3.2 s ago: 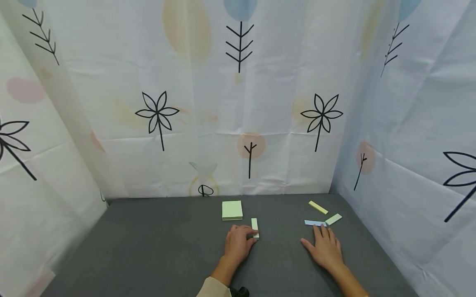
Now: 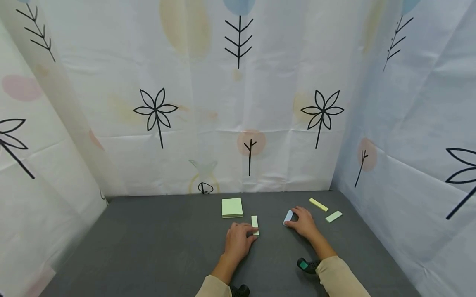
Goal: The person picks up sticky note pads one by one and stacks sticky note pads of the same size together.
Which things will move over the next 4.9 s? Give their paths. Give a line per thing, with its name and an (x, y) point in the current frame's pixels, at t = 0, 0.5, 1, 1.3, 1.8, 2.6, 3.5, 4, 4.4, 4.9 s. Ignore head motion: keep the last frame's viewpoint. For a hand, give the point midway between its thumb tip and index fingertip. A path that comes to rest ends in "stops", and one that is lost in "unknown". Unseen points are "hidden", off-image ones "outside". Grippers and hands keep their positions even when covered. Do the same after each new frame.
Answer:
narrow light blue sticky note pad: (288, 218) (287, 216) (284, 222) (281, 227) (273, 225) (260, 214) (255, 217) stops
right hand: (289, 218) (287, 216) (282, 218) (276, 220) (268, 218) (261, 208) (254, 214) stops

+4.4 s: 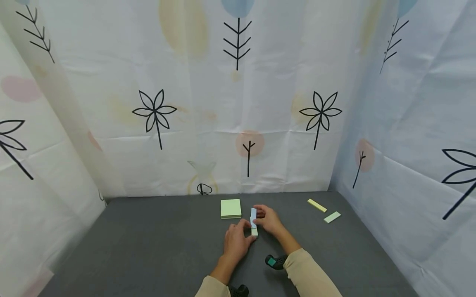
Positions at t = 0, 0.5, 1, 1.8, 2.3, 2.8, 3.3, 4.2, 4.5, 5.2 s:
right hand: (252, 216) (252, 217) (253, 219) (252, 220) (252, 220) (252, 220) (252, 220) (254, 218) (255, 218) (273, 217)

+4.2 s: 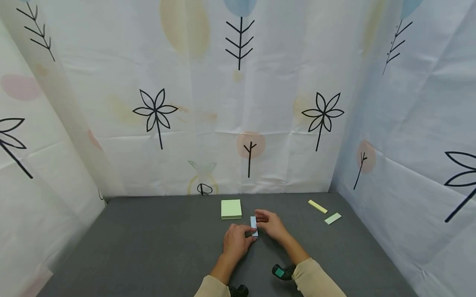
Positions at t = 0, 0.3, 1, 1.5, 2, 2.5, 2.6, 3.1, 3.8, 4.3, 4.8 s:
narrow yellow sticky note pad: (318, 206) (318, 206) (318, 206) (318, 206) (318, 206) (318, 206) (318, 206) (318, 207) (309, 208) (299, 211) (297, 211)
right hand: (255, 219) (256, 219) (274, 218) (292, 219) (305, 218) (315, 216) (316, 216) (316, 216) (312, 218) (305, 218) (297, 216)

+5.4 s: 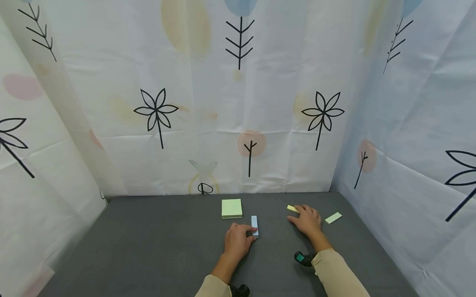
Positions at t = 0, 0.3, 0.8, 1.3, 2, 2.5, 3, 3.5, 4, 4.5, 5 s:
narrow yellow sticky note pad: (297, 210) (295, 213) (294, 217) (295, 217) (295, 217) (295, 218) (295, 217) (295, 216) (292, 215) (282, 217) (266, 213)
right hand: (293, 213) (290, 215) (289, 221) (291, 221) (292, 220) (292, 220) (296, 217) (298, 216) (294, 213) (284, 213) (267, 210)

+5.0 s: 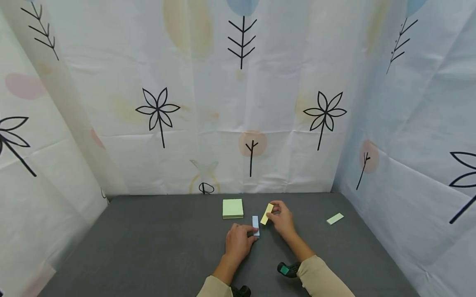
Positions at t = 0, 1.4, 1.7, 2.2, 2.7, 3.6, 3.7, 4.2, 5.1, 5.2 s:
narrow yellow sticky note pad: (267, 214) (256, 217) (256, 217) (257, 215) (258, 210) (256, 219) (256, 220) (256, 223) stops
right hand: (268, 210) (255, 213) (255, 214) (256, 210) (258, 205) (255, 216) stops

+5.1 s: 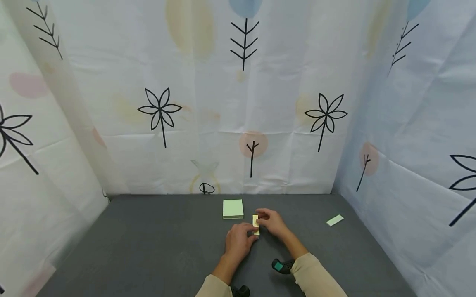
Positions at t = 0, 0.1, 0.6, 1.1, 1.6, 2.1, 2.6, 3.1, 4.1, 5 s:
narrow light green sticky note pad: (335, 220) (335, 220) (335, 220) (335, 220) (335, 220) (335, 220) (334, 220) (334, 220) (317, 220) (309, 220)
right hand: (255, 218) (257, 217) (268, 222) (284, 229) (301, 231) (321, 229) (329, 225) (332, 224) (317, 222) (307, 228)

